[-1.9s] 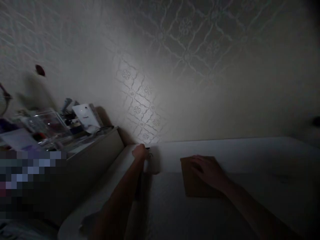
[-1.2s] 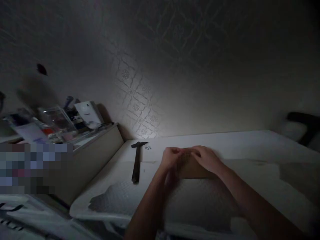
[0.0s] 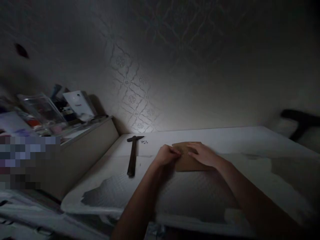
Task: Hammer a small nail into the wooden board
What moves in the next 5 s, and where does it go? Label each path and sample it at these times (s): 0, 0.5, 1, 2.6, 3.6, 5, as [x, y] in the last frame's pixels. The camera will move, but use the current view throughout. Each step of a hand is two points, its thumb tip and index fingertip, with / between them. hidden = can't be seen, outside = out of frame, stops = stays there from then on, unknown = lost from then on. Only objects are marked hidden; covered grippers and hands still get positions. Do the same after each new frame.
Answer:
dark metal hammer: [133, 155] [133, 155] [133, 155] hidden [213, 122] [189, 144]
right hand: [188, 152]/[184, 147] [188, 152]/[184, 147] [188, 152]/[184, 147] [190, 142]/[186, 139] [208, 130]/[208, 117] [196, 152]/[187, 140]

